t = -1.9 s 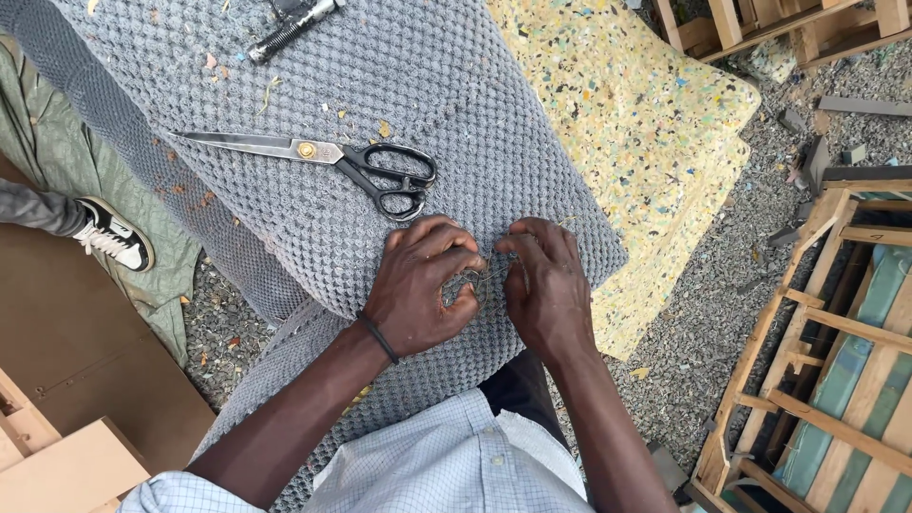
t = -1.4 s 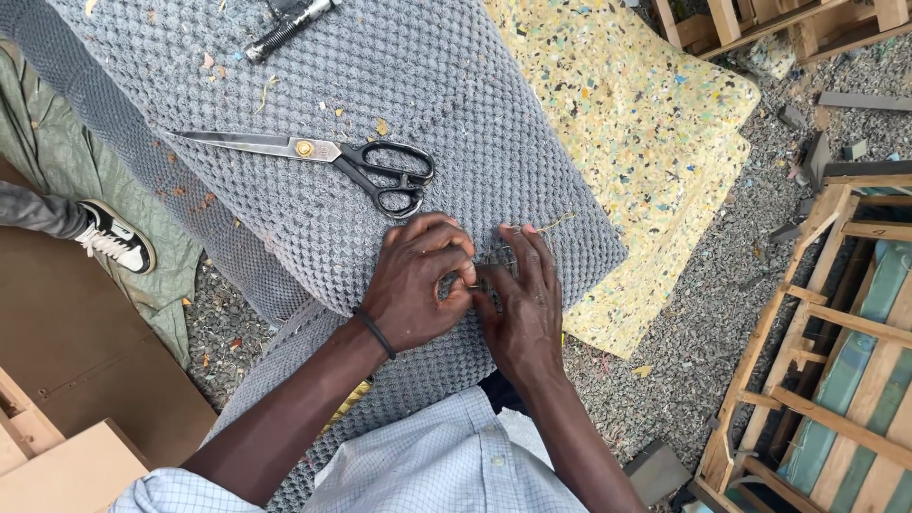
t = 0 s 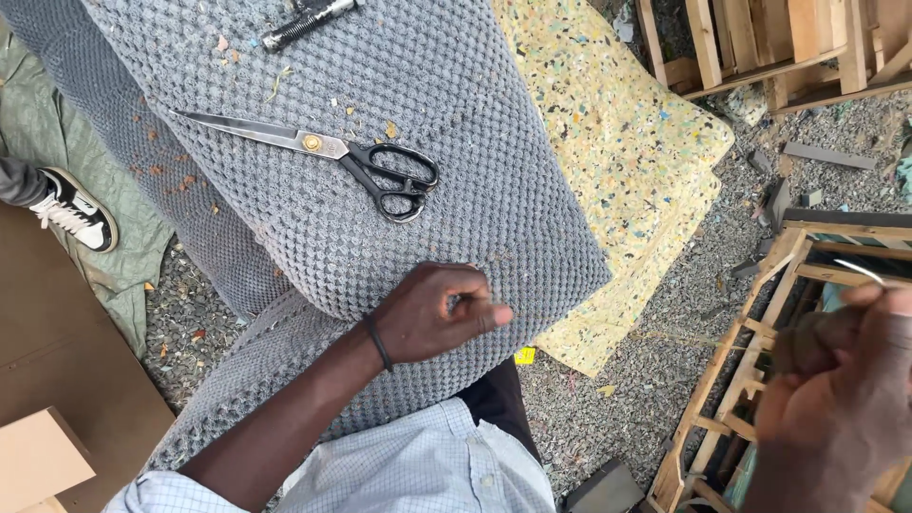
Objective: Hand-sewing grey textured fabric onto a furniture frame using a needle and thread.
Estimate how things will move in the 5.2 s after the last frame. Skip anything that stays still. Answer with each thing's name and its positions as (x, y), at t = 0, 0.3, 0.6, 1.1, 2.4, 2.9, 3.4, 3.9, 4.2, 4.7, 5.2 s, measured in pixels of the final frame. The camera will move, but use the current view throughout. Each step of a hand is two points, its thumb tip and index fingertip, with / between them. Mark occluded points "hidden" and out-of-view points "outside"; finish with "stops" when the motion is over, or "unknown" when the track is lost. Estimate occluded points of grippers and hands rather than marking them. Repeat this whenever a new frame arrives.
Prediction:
curved needle with thread: (859, 271) (616, 272) (512, 258) (486, 265) (447, 290) (550, 284) (618, 278) (497, 267) (474, 277) (485, 271) (473, 275)
left hand: (509, 316)/(465, 325) (449, 286)/(413, 301) (422, 283)/(391, 291) (422, 282)/(390, 287) (442, 291)/(437, 302) (511, 336)/(513, 304) (453, 301)/(415, 315) (433, 314)/(400, 322) (432, 318)/(400, 323) (434, 325)/(403, 340) (461, 356)/(434, 370)
right hand: (893, 296)/(852, 311) (604, 269)/(601, 265) (514, 252)/(512, 259) (493, 260)/(491, 268) (464, 289)/(451, 270) (584, 294)/(553, 298) (617, 275)/(607, 275) (488, 265)/(492, 267) (477, 277)/(483, 283) (487, 270)/(493, 272) (477, 276)/(478, 279)

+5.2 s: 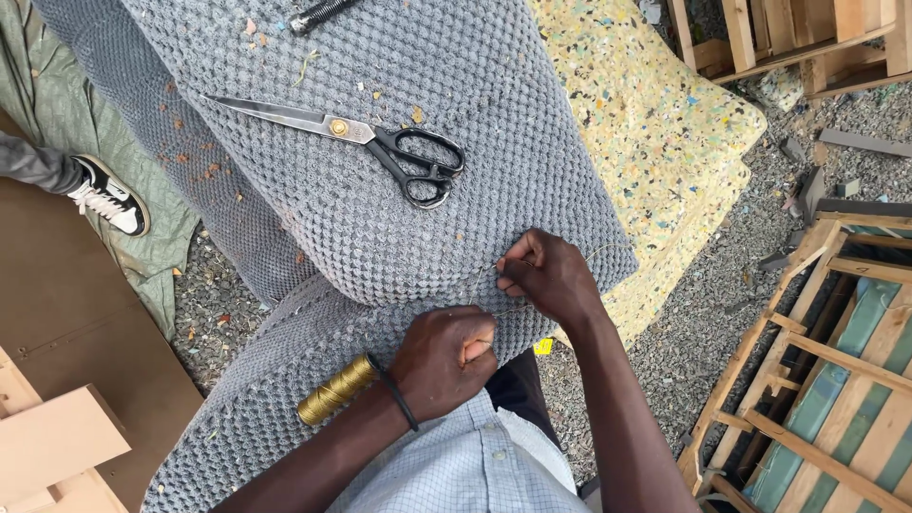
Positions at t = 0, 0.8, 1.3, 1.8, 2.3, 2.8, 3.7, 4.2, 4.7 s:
curved needle with thread: (497, 265) (495, 266) (474, 276) (427, 233) (442, 308) (579, 283) (509, 268) (490, 268) (480, 271)
left hand: (485, 346)/(459, 359) (445, 304)/(458, 274) (462, 284)/(454, 286) (427, 234)/(433, 209) (444, 309)/(459, 294) (507, 348)/(494, 346) (421, 295)/(393, 304) (430, 293)/(401, 299) (432, 291)/(405, 302)
right hand: (501, 266)/(502, 269) (519, 264)/(521, 270) (538, 248)/(543, 233) (452, 288)/(462, 276) (451, 310)/(450, 311) (596, 283)/(574, 293) (498, 269)/(497, 270) (484, 267)/(490, 270) (483, 269)/(490, 269)

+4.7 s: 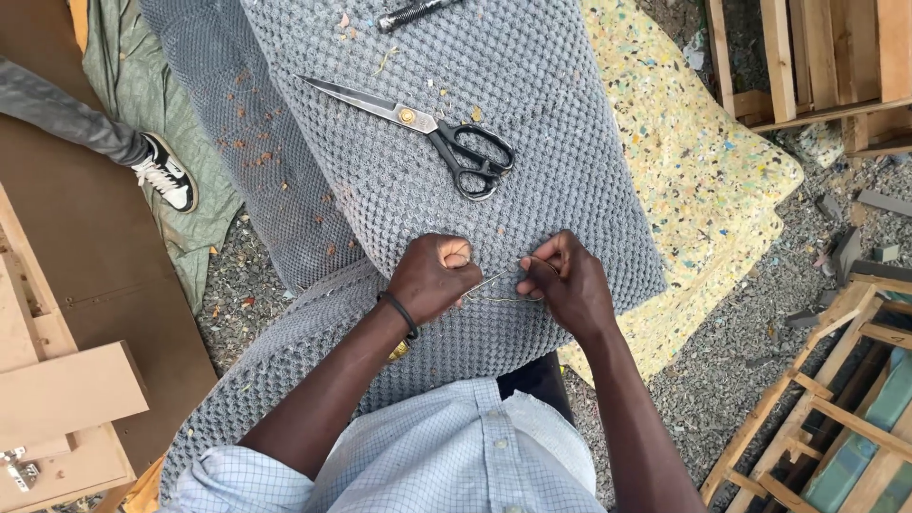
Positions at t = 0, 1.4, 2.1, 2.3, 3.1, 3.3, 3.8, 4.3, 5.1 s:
curved needle with thread: (519, 264) (480, 291) (706, 336) (540, 305) (513, 277) (497, 279) (502, 280) (500, 277) (634, 297)
left hand: (472, 276)/(447, 280) (474, 294)/(467, 297) (502, 329)/(458, 340) (468, 294)/(436, 304) (444, 292)/(417, 294) (445, 290)/(417, 292) (512, 434)/(485, 431) (445, 301)/(460, 283) (514, 349)/(511, 346)
right hand: (521, 261)/(528, 263) (517, 276)/(516, 256) (713, 342)/(700, 353) (552, 307)/(541, 307) (510, 279)/(523, 274) (496, 279)/(506, 279) (509, 278)/(513, 278) (508, 269)/(526, 283) (638, 313)/(621, 312)

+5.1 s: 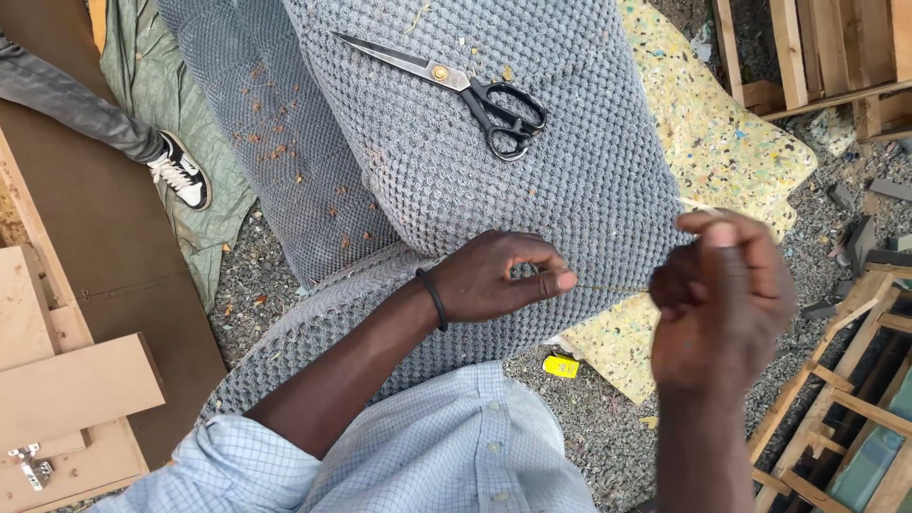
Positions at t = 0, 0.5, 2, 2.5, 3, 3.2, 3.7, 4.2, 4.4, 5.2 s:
curved needle with thread: (704, 214) (591, 245) (534, 239) (489, 257) (873, 235) (724, 237) (546, 242) (522, 245) (540, 244) (514, 244)
left hand: (571, 284)/(560, 291) (497, 269)/(463, 285) (496, 282)/(510, 258) (480, 258)/(474, 262) (554, 280)/(515, 293) (519, 252)/(483, 271) (490, 269)/(457, 276) (490, 273)/(456, 279) (506, 290)/(465, 295) (537, 339)/(519, 347)
right hand: (709, 230)/(690, 231) (580, 238)/(575, 237) (541, 232)/(552, 234) (492, 261)/(480, 247) (898, 255)/(849, 262) (738, 246)/(712, 251) (539, 243)/(543, 243) (526, 248)/(537, 252) (535, 241)/(540, 244) (519, 244)/(522, 244)

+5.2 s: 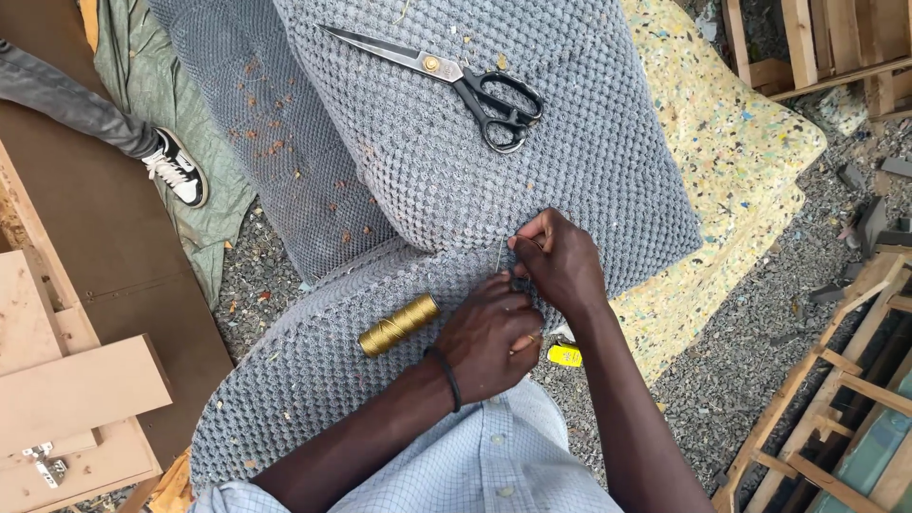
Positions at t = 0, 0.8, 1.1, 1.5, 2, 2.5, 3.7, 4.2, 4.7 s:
curved needle with thread: (512, 241) (511, 245) (509, 247) (493, 241) (457, 255) (530, 230) hidden (576, 251) (539, 255)
left hand: (536, 339)/(517, 347) (474, 286)/(472, 262) (473, 280)/(474, 245) (472, 279)/(471, 252) (453, 259)/(438, 266) (496, 290)/(514, 257) (526, 252)/(520, 258) (476, 221)/(446, 224) (465, 217)/(443, 217)

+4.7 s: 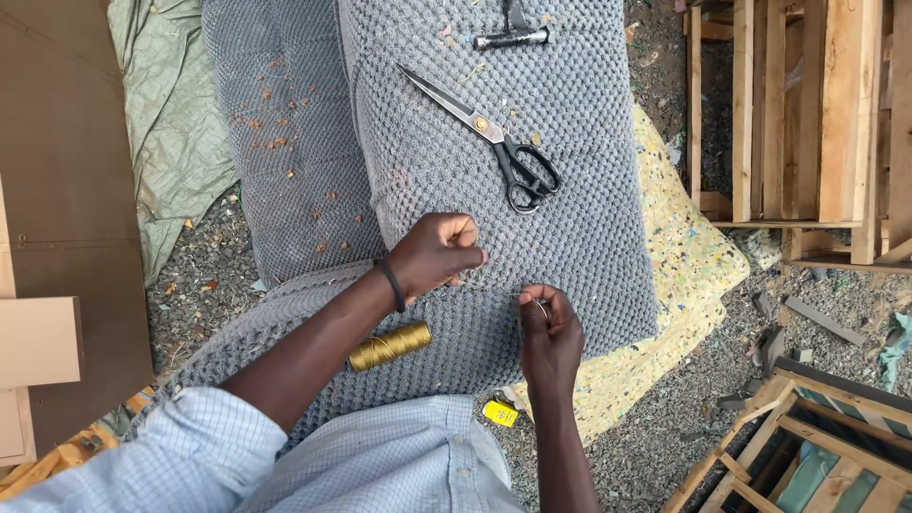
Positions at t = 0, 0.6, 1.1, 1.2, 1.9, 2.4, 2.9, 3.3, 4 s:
curved needle with thread: (540, 306) (549, 311) (524, 299) (517, 297) (474, 289) (480, 280) (460, 304) (742, 291) (510, 288)
spool of gold thread: (389, 346) (389, 346) (389, 346) (389, 346) (389, 346) (405, 403) stops
left hand: (484, 258)/(466, 253) (450, 298)/(440, 290) (469, 275)/(445, 296) (464, 271)/(443, 298) (463, 279)/(438, 297) (442, 300)/(461, 280) (456, 299)/(446, 301) (520, 327)/(492, 339) (453, 323)/(420, 337)
right hand: (524, 297)/(522, 297) (543, 297)/(536, 296) (518, 292)/(516, 292) (508, 291)/(508, 294) (491, 292)/(501, 291) (489, 282)/(504, 298) (460, 307)/(461, 293) (760, 315)/(726, 309) (508, 291)/(513, 291)

